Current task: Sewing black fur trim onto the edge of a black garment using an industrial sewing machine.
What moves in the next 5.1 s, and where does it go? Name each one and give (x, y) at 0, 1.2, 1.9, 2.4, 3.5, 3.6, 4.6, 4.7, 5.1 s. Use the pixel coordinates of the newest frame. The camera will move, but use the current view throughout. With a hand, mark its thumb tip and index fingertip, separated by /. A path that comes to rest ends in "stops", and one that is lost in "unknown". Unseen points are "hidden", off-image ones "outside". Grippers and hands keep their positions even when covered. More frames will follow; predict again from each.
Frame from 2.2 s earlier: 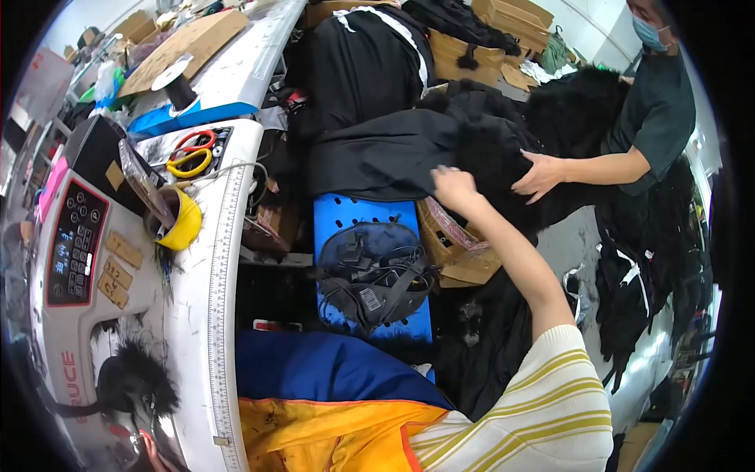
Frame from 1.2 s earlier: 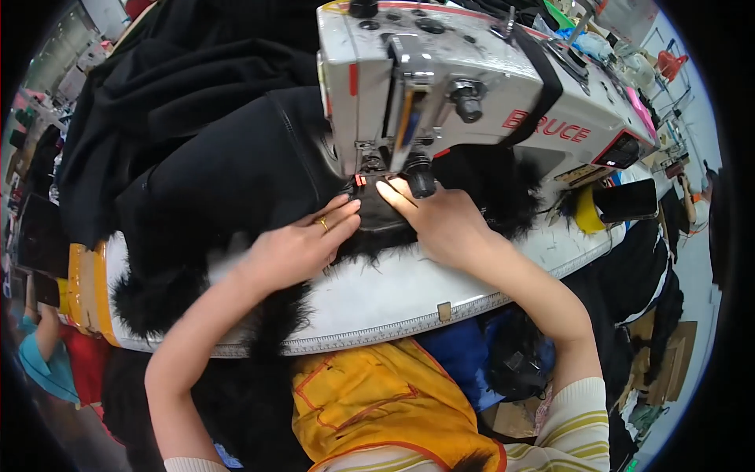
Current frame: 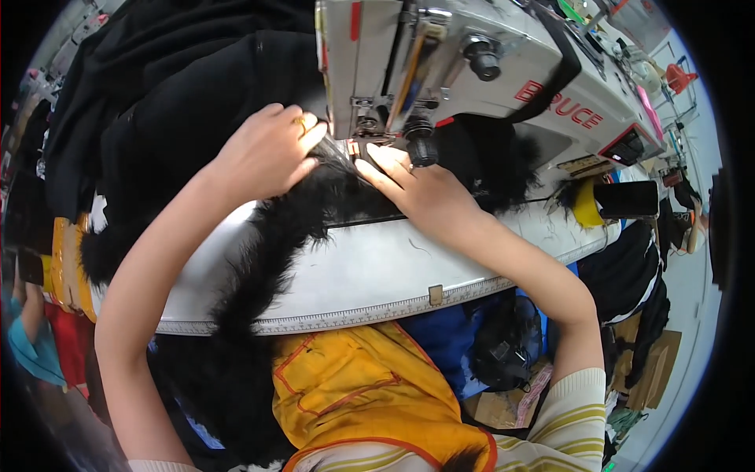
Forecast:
black garment with fur cuff: (195, 124) (205, 112) (210, 122) (202, 124) (194, 96) (195, 96) (211, 114) stops
long black fur trim strip: (309, 203) (325, 203) (329, 221) (327, 217) (317, 162) (318, 168) (336, 213) (339, 215) (344, 206)
left hand: (311, 161)/(310, 142) (295, 197)/(337, 174) (300, 196)/(339, 179) (301, 187)/(335, 166) (305, 160)/(332, 150) (307, 165)/(333, 158) (309, 181)/(338, 167) (310, 181)/(339, 169) (318, 177)/(336, 167)
right hand: (395, 194)/(364, 162) (401, 171)/(393, 148) (428, 186)/(426, 176) (415, 185)/(418, 183) (407, 175)/(407, 169) (414, 183)/(409, 169) (429, 167)/(431, 164) (434, 163)/(437, 165) (433, 158)/(421, 148)

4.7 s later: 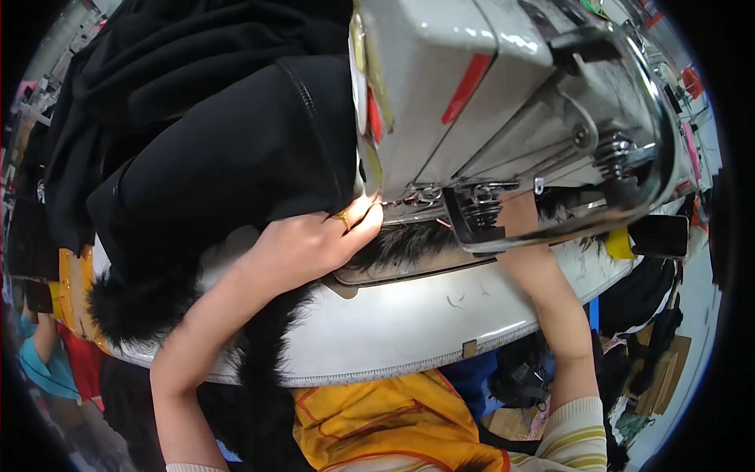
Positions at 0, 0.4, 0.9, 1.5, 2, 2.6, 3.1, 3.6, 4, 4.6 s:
black garment with fur cuff: (212, 147) (216, 145) (194, 114) (208, 151) (204, 148) (202, 140) (207, 144) (205, 145) (191, 164) (185, 146)
long black fur trim strip: (366, 251) (374, 244) (352, 208) (369, 262) (371, 254) (355, 237) (379, 239) (369, 233) (377, 273) (367, 249)
left hand: (336, 224)/(369, 211) (345, 219)/(365, 208) (313, 190)/(348, 180) (334, 248)/(361, 231) (333, 242)/(359, 226) (324, 225)/(356, 204) (348, 228)/(376, 207) (335, 219)/(375, 202) (344, 242)/(368, 228) (343, 225)/(370, 211)
right hand: (471, 197)/(474, 200) (473, 196)/(460, 185) (438, 229)/(434, 218) (461, 243)/(437, 209) (479, 218)/(454, 196) (465, 210)/(457, 198) (474, 207)/(464, 193) (463, 197)/(448, 179) (472, 277)/(459, 245) (470, 231)/(433, 203)

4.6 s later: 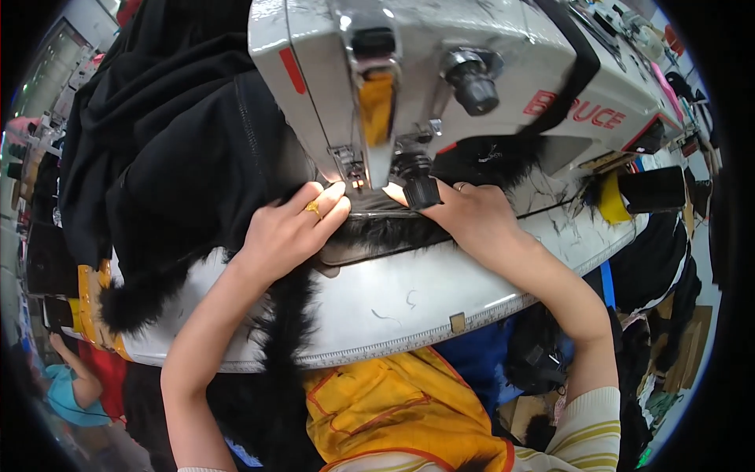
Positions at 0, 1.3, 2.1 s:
black garment with fur cuff: (183, 159) (200, 190) (204, 184)
long black fur trim strip: (348, 234) (364, 243) (358, 245)
left hand: (323, 214)/(344, 198) (328, 228)/(329, 210) (333, 236)/(353, 211)
right hand: (449, 209)/(407, 186) (452, 227)/(426, 193) (452, 196)/(421, 170)

